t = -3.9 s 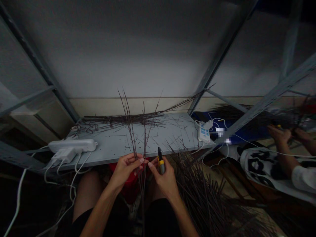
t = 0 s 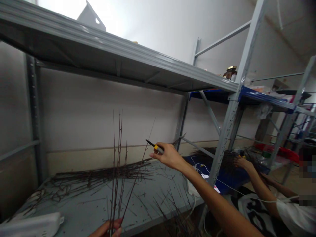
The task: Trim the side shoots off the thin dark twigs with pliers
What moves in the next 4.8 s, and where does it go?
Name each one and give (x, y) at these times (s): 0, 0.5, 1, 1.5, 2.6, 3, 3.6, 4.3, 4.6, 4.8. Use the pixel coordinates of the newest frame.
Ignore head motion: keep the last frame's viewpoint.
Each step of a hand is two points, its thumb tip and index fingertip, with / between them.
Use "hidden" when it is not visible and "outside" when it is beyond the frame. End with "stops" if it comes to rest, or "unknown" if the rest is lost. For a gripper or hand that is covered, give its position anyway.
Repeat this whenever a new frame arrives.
yellow-handled cutting pliers: (156, 147) (147, 154) outside outside outside outside (140, 203) (137, 190) (140, 175) (140, 175)
thin dark branching twigs: hidden (103, 212) (114, 217) (127, 231) (119, 229) (119, 225) (115, 213) (112, 209) (118, 206) (116, 206)
right hand: (151, 154)/(156, 153) (140, 161)/(145, 164) outside outside outside outside (132, 220)/(141, 200) (135, 198)/(140, 191) (129, 187)/(133, 183) (128, 186)/(132, 184)

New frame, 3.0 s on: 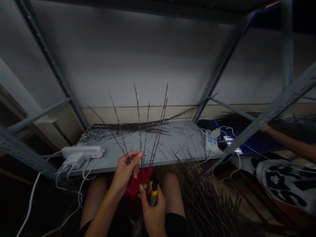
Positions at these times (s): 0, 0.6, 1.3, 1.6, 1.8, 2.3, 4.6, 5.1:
yellow-handled cutting pliers: (154, 191) (159, 149) (157, 140) (160, 127) (159, 127) (160, 129) (175, 77) (173, 75)
thin dark branching twigs: (142, 160) (138, 152) (135, 149) (140, 148) (137, 148) (142, 143) hidden hidden
left hand: (142, 155)/(142, 156) (145, 150)/(144, 153) (140, 149)/(139, 155) (145, 151)/(144, 158) (143, 151)/(144, 154) (148, 142)/(150, 144) unknown
right hand: (142, 189)/(144, 184) (152, 159)/(161, 147) (155, 145)/(159, 141) (148, 135)/(152, 133) (147, 134)/(151, 133) (153, 134)/(154, 130) (171, 91)/(180, 84) (169, 89)/(177, 82)

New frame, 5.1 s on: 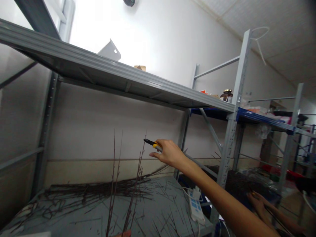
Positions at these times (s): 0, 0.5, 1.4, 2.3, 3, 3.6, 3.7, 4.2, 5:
yellow-handled cutting pliers: (154, 144) (144, 145) outside outside outside outside outside outside (127, 217)
thin dark branching twigs: hidden (111, 225) outside outside outside outside outside outside outside
right hand: (151, 154)/(156, 149) (144, 151)/(145, 150) outside outside outside outside outside outside (115, 230)/(117, 225)

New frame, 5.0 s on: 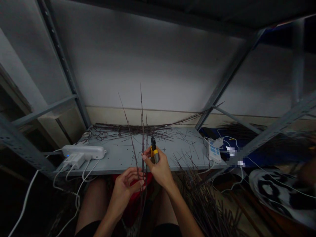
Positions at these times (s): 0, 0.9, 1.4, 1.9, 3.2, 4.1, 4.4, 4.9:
yellow-handled cutting pliers: (155, 150) (165, 144) (165, 143) (162, 145) (158, 147) (162, 138) (167, 134) (173, 123)
thin dark branching twigs: (143, 161) (147, 151) (149, 156) (148, 156) (146, 157) (145, 148) stops
left hand: (145, 181)/(141, 172) (148, 156)/(149, 155) (153, 161)/(153, 166) (151, 164)/(151, 169) (150, 162)/(149, 168) (149, 151)/(152, 153) (152, 148)/(152, 146) (154, 150)/(153, 147)
right hand: (145, 156)/(146, 153) (152, 150)/(156, 143) (160, 146)/(159, 135) (160, 147)/(156, 134) (160, 145)/(159, 146) (150, 145)/(153, 142) (158, 139)/(160, 135) (177, 130)/(176, 121)

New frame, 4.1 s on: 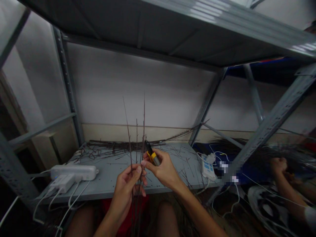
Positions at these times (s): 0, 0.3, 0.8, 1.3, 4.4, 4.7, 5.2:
yellow-handled cutting pliers: (153, 155) (157, 150) (161, 141) (161, 140) (173, 114) (164, 121) (145, 132)
thin dark branching twigs: (138, 165) (139, 162) (137, 163) (132, 163) (128, 158) (127, 158) (124, 159)
left hand: (141, 168)/(144, 170) (144, 164)/(145, 163) (145, 166)/(145, 164) (142, 166)/(142, 164) (139, 165)/(140, 164) (137, 162)/(137, 163) (136, 162)/(135, 164)
right hand: (142, 161)/(145, 159) (149, 155)/(151, 152) (165, 147)/(164, 139) (165, 148)/(165, 140) (167, 120)/(176, 122) (161, 126)/(167, 124) (149, 140)/(150, 128)

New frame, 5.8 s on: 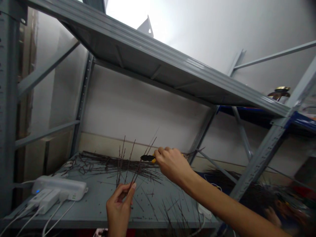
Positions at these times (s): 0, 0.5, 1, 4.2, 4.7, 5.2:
yellow-handled cutting pliers: (151, 159) (155, 155) (156, 154) hidden hidden (146, 226)
tangled bundle of dark twigs: hidden hidden hidden (147, 126) (151, 135) (147, 174)
left hand: (137, 187)/(133, 188) (138, 187)/(134, 187) (140, 187)/(136, 188) (138, 129)/(138, 128) (157, 130)/(156, 134) (150, 151)/(152, 158)
right hand: (159, 158)/(158, 159) (152, 168)/(161, 160) (153, 168)/(161, 159) unknown

